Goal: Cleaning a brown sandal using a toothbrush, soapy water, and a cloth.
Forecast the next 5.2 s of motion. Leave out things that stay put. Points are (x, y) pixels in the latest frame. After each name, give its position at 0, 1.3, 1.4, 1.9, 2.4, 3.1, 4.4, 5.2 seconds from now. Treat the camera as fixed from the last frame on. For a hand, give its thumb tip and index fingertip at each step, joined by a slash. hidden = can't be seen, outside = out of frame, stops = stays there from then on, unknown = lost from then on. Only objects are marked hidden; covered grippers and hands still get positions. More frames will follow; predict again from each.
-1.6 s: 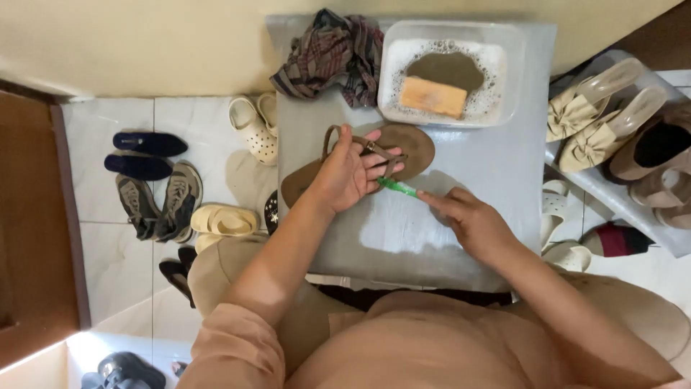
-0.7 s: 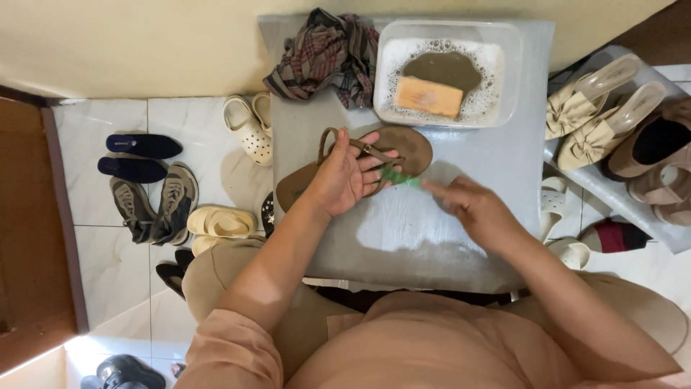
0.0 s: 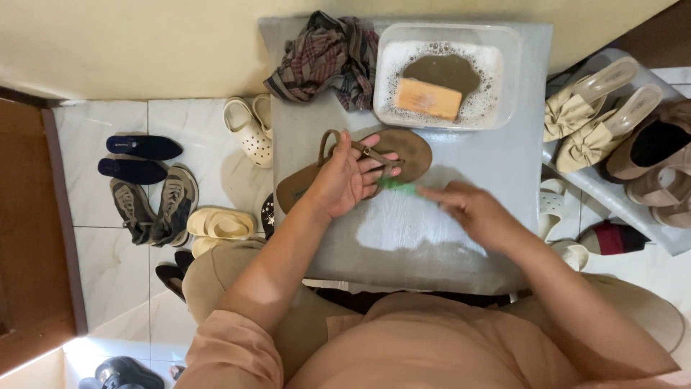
brown thong sandal: (356, 173) (354, 174) (354, 173) (354, 174) (355, 173) (357, 170) (380, 198) (380, 199)
green toothbrush: (412, 190) (415, 180) (418, 178) (416, 177) (409, 195) (419, 169) (426, 188) (409, 205)
left hand: (339, 127)/(377, 136) (342, 128)/(379, 137) (342, 129)/(380, 138) (344, 129)/(380, 138) (342, 130)/(380, 138) (383, 204)/(378, 169) (381, 189)/(390, 182) (380, 158)/(391, 170)
right hand: (443, 206)/(418, 188) (444, 200)/(422, 181) (447, 196)/(424, 176) (448, 199)/(423, 179) (440, 204)/(413, 190) (451, 188)/(426, 170) (459, 212)/(436, 191) (439, 215)/(414, 203)

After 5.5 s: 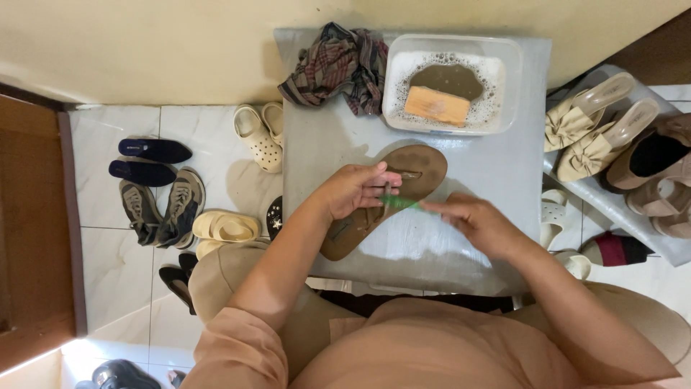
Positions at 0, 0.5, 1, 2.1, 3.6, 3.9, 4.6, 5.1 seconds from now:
brown thong sandal: (384, 202) (384, 202) (385, 202) (382, 202) (384, 198) (382, 198) (382, 200) (357, 185)
green toothbrush: (416, 205) (414, 214) (416, 207) (425, 183) (468, 156) (457, 169) (451, 165) (519, 129)
left hand: (387, 161)/(398, 175) (386, 161)/(398, 175) (386, 160)/(398, 175) (367, 141)/(377, 149) (395, 190)/(399, 179) (409, 212)/(386, 186) (403, 198)/(385, 175) (340, 181)/(346, 164)
right hand: (447, 218)/(421, 204) (444, 223)/(420, 211) (446, 218)/(423, 207) (456, 203)/(434, 186) (496, 181)/(479, 158) (491, 189)/(470, 168) (485, 191)/(463, 166) (529, 162)/(531, 131)

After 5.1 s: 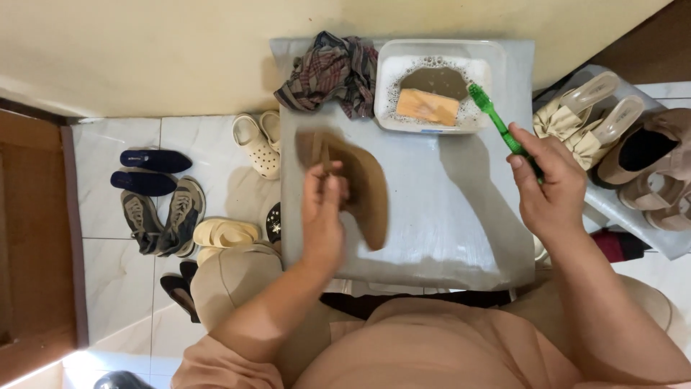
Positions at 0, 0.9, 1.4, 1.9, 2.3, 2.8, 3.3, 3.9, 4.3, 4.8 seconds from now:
brown thong sandal: (351, 186) (370, 192) (363, 192) (355, 185) stops
green toothbrush: (502, 128) (494, 142) (427, 180) (404, 205) (398, 207) (399, 206) (390, 223) (389, 223) (395, 211) (387, 221)
left hand: (334, 182)/(340, 166) (378, 230)/(382, 224) (370, 220)/(356, 169) (360, 193)/(352, 149) (350, 174)/(362, 171) (344, 177)/(354, 156) (342, 180)/(369, 202) (342, 173)/(356, 154) (340, 173)/(352, 153) (340, 170)/(370, 193)
right hand: (514, 159)/(514, 129) (505, 171)/(505, 142) (456, 197)/(439, 179) (435, 216)/(414, 202) (434, 224)/(407, 209) (427, 219)/(406, 204) (420, 228)/(395, 220) (417, 230)/(396, 220) (424, 219)/(400, 208) (419, 228)/(391, 218)

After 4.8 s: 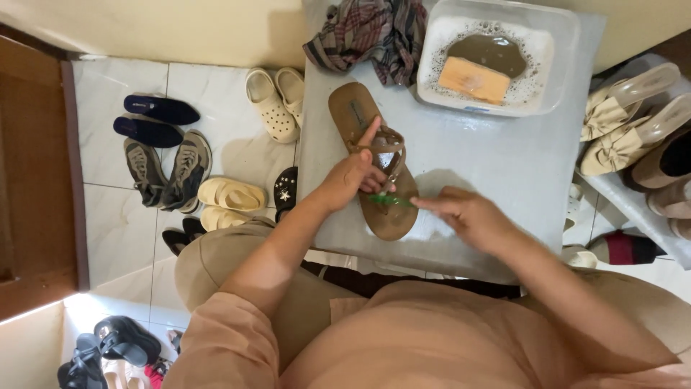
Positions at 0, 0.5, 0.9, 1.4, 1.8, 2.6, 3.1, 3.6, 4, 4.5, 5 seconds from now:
brown thong sandal: (375, 161) (374, 163) (376, 163) (378, 164) (380, 165) (381, 165) (381, 168) (381, 170) (381, 179) stops
green toothbrush: (407, 202) (425, 176) (429, 171) (432, 171) (429, 174) (427, 175) (426, 178) (429, 173) (417, 193) (430, 176) (411, 196)
left hand: (367, 142)/(391, 170) (365, 150)/(375, 125) (361, 142)/(377, 123) (388, 196)/(400, 164) (391, 195)/(399, 176) (389, 195)/(391, 184) (386, 199)/(385, 187) (390, 194)/(394, 183) (384, 208)/(399, 188) (378, 212)/(398, 182) (378, 212)/(395, 184)
right hand: (440, 213)/(412, 199) (460, 193)/(430, 174) (459, 186)/(439, 171) (460, 186)/(441, 173) (456, 189)/(439, 175) (453, 190)/(435, 177) (452, 193)/(434, 179) (457, 189)/(438, 175) (451, 201)/(427, 190) (466, 179)/(440, 172) (447, 198)/(418, 192)

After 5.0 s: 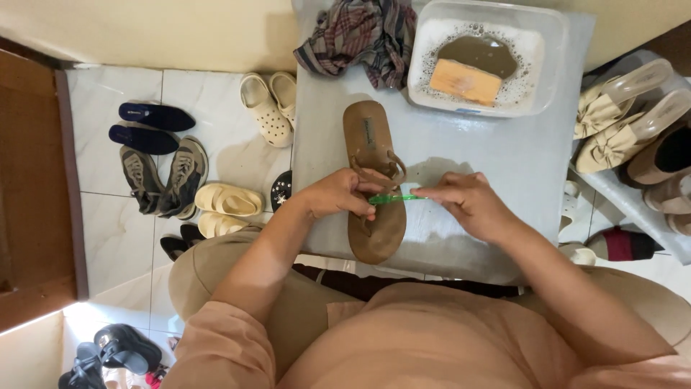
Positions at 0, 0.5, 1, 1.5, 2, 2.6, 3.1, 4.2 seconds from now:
green toothbrush: (407, 198) (426, 179) (427, 168) (420, 176) (407, 187) (455, 150) (451, 158) (428, 180)
left hand: (374, 214)/(391, 185) (375, 214)/(393, 185) (369, 211)/(391, 181) (375, 187)/(379, 205) (364, 189)/(367, 211) (404, 210)/(390, 208) (395, 194)/(386, 186) (378, 186)/(370, 188)
right hand: (443, 199)/(413, 194) (458, 182)/(431, 175) (470, 178)/(439, 165) (458, 188)/(429, 174) (436, 188)/(415, 180) (493, 162)/(468, 152) (482, 173)/(463, 160) (448, 184)/(435, 174)

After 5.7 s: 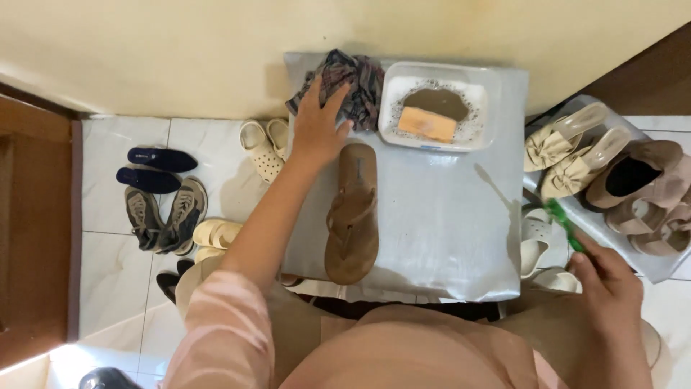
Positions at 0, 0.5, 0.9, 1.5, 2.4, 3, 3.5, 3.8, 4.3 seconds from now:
brown thong sandal: (353, 214) (353, 214) (353, 219) (491, 216) (619, 228) (547, 231) (418, 216) (406, 214) (397, 219)
green toothbrush: (568, 227) (476, 262) (342, 257) (521, 225) (680, 262) (579, 250) (409, 234) (397, 234) (561, 253)
plaid cloth: (339, 91) (336, 108) (334, 117) (342, 150) (384, 239) (333, 132) (338, 108) stops
left hand: (348, 124)/(344, 87) (357, 123)/(359, 93) (352, 131)/(354, 103) (360, 161)/(353, 132) (374, 255)/(404, 251) (342, 140)/(357, 121) (360, 100)/(369, 78) (417, 122)/(419, 105) (415, 115)/(413, 113)
right hand: (577, 262)/(579, 238) (477, 276)/(471, 244) (374, 251)/(351, 211) (503, 233)/(507, 213) (641, 246)/(644, 229) (552, 250)/(559, 236) (421, 241)/(410, 219) (410, 243)/(405, 218) (542, 282)/(525, 256)

